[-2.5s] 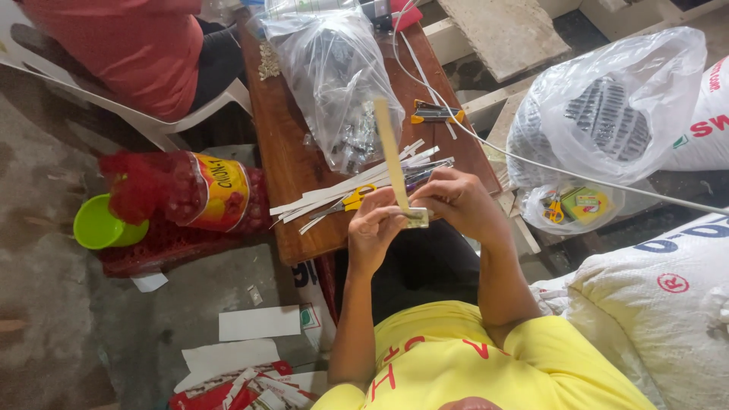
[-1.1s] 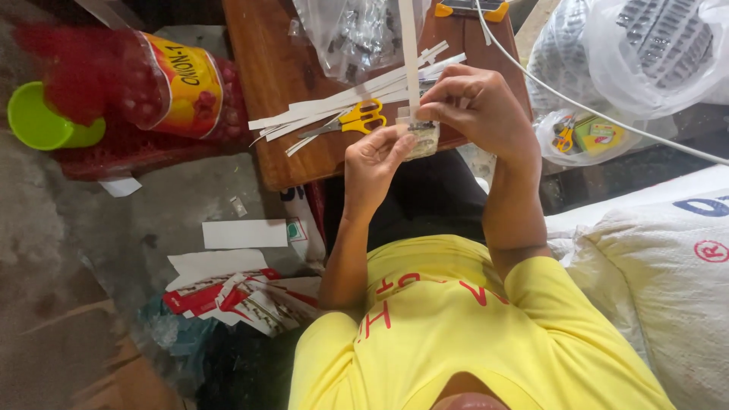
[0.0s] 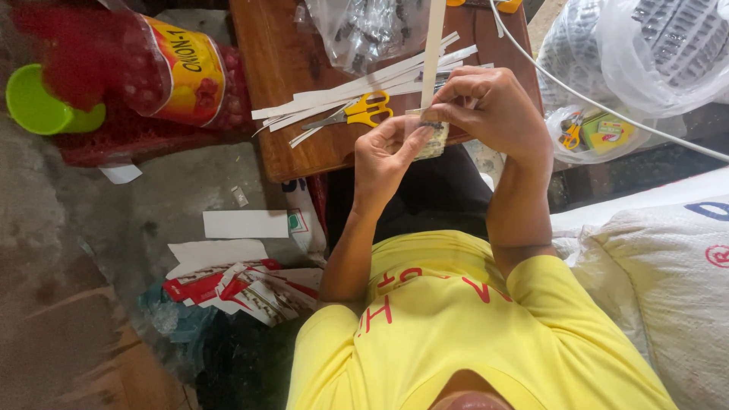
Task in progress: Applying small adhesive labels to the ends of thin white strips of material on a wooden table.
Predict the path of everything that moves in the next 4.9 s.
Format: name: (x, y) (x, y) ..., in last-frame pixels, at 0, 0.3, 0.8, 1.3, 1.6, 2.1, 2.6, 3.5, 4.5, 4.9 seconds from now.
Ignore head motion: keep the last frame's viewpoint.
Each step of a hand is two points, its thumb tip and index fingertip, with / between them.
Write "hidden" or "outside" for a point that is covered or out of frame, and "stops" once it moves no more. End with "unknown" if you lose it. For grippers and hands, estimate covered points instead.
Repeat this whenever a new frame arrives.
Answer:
long cardboard strip with small packets attached: (433, 57) (426, 53) (413, 48) (410, 49) (433, 53) (455, 89) (385, 52) (260, 49) (272, 38) (326, 20)
purple and metal stapler: (441, 80) (441, 80) (445, 81) (456, 94) (446, 120) (443, 123) (432, 98) (448, 68) stops
small clear packet with dark contents: (428, 130) (425, 122) (418, 119) (412, 124) (413, 127) (410, 129) (385, 123) (336, 117) (359, 129) (381, 122)
left hand: (428, 134)/(426, 123) (420, 131)/(423, 120) (415, 129)/(415, 115) (410, 128)/(412, 117) (421, 132)/(420, 123) (417, 136)/(419, 124) (385, 131)/(381, 121) (334, 116)/(331, 119) (349, 123)/(345, 125) (379, 117)/(377, 123)
right hand: (425, 112)/(433, 112) (436, 91)/(431, 94) (444, 102)/(442, 60) (442, 118)/(438, 74) (423, 143)/(421, 102) (417, 145)/(427, 125) (419, 120)/(418, 85) (354, 66)/(349, 22) (407, 89)/(397, 87) (445, 87)/(441, 62)

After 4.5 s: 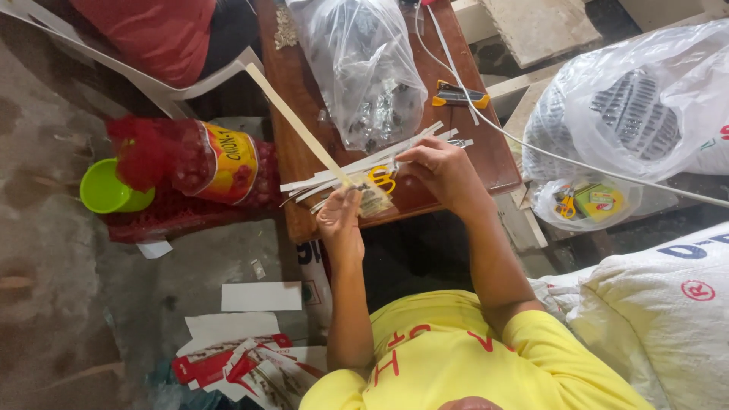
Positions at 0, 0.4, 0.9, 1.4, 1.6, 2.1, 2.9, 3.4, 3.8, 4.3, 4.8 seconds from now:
long cardboard strip with small packets attached: (305, 134) (343, 122) (396, 139) (419, 144) (419, 145) (418, 145) (412, 144) (411, 143) (414, 143) (394, 144) (394, 143)
purple and metal stapler: (451, 143) (451, 143) (451, 143) (451, 143) (451, 143) (451, 143) (451, 143) (451, 143) (451, 143) (451, 143) (416, 155)
small clear packet with dark contents: (367, 195) (385, 190) hidden hidden hidden hidden hidden hidden hidden hidden hidden
small clear packet with dark contents: hidden (424, 166) (417, 184) (418, 189) (418, 190) (418, 190) (414, 190) (415, 191) (415, 191) (402, 185) (403, 186)
left hand: (359, 190)/(356, 192) (382, 186)/(382, 191) (403, 196)/(403, 191) (417, 203)/(419, 199) (419, 205)/(418, 200) (416, 202)/(418, 194) (412, 199)/(413, 194) (412, 199)/(415, 193) (413, 199)/(415, 194) (397, 192)/(399, 188) (399, 194)/(400, 189)
right hand: (402, 164)/(395, 163) (432, 163)/(426, 146) (425, 177)/(422, 168) (418, 181)/(424, 158) (415, 180)/(425, 157) (416, 181)/(427, 162) (427, 175)/(434, 153) (426, 180)/(435, 159) (425, 181)/(434, 160) (417, 174)/(424, 137) (421, 166)/(425, 145)

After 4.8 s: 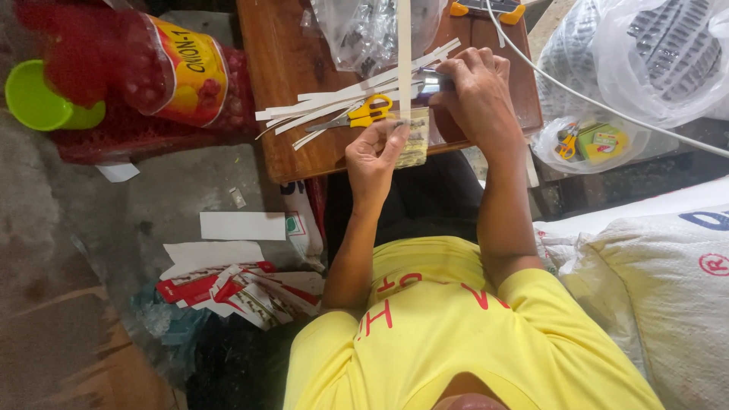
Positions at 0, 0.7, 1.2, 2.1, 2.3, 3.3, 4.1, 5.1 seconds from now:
long cardboard strip with small packets attached: (404, 63) (436, 66) (464, 80) (269, 48) (278, 37) (305, 40) (322, 18) (374, 21)
purple and metal stapler: (437, 84) (450, 122) (447, 128) (455, 92) (457, 85) stops
small clear packet with dark contents: (410, 123) (414, 134) (410, 140) (339, 103) (348, 101) (361, 104) (377, 101) hidden
small clear packet with dark contents: hidden hidden hidden hidden hidden hidden (393, 69) (404, 99)
left hand: (405, 133)/(406, 125) (418, 136)/(413, 127) (419, 139)/(419, 132) (330, 112)/(330, 108) (342, 108)/(335, 106) (359, 108)/(353, 104) (365, 102)/(364, 99) (391, 111)/(388, 110)
right hand: (432, 95)/(441, 67) (429, 148)/(427, 103) (422, 154)/(425, 124) (385, 63)/(382, 36) (354, 74)/(359, 25) (381, 26)/outside (374, 34)/(376, 9) (407, 103)/(395, 87)

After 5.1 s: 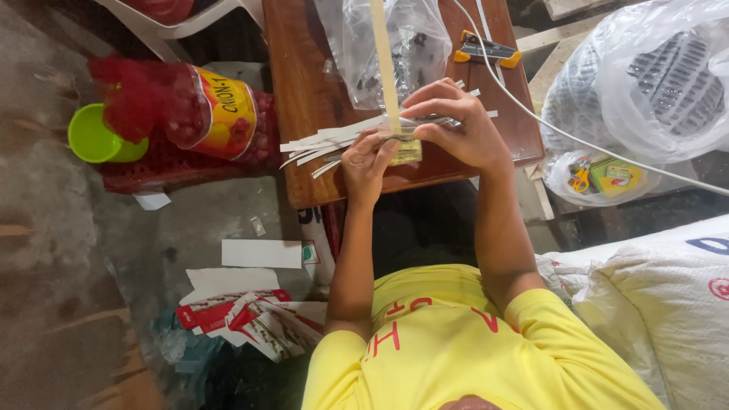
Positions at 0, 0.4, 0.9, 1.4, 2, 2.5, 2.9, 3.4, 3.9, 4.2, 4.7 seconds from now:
long cardboard strip with small packets attached: (385, 66) (402, 72) (392, 76) (402, 77) (394, 82) stops
purple and metal stapler: (439, 121) (439, 121) (439, 121) (439, 121) (439, 121) (439, 121) (439, 121) (439, 121) (439, 121) (439, 121) (452, 105)
small clear packet with dark contents: (410, 128) (415, 128) (422, 126) (401, 126) (398, 130) stops
left hand: (400, 140)/(397, 139) (407, 146)/(405, 145) (395, 138)/(395, 138) (398, 139)/(400, 137) (395, 131)/(393, 123) (393, 133)/(395, 124) stops
right hand: (412, 131)/(402, 118) (414, 120)/(413, 116) (431, 112)/(428, 110) (399, 115)/(401, 117) (394, 117)/(396, 118) (392, 119)/(393, 118) (393, 119)/(395, 119) (395, 121)/(397, 118) (409, 116)/(410, 114) (434, 134)/(444, 96) (444, 115)/(447, 93)

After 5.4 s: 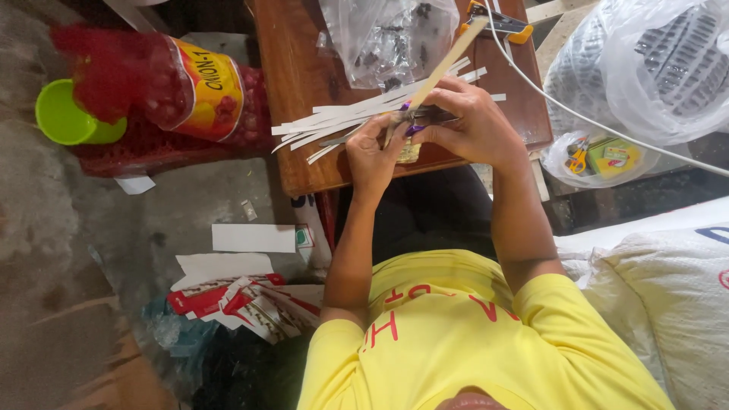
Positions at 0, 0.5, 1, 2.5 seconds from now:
long cardboard strip with small packets attached: (439, 73) (444, 82) (420, 69) (209, 78)
purple and metal stapler: (431, 116) (426, 119) (471, 97) (415, 89)
small clear packet with dark contents: (402, 125) (401, 128) (404, 128) (250, 112)
left hand: (407, 126)/(405, 115) (407, 124)/(404, 116) (404, 130)/(400, 122) (245, 119)/(243, 112)
right hand: (409, 138)/(414, 110) (408, 132)/(412, 113) (465, 118)/(473, 82) (395, 108)/(417, 71)

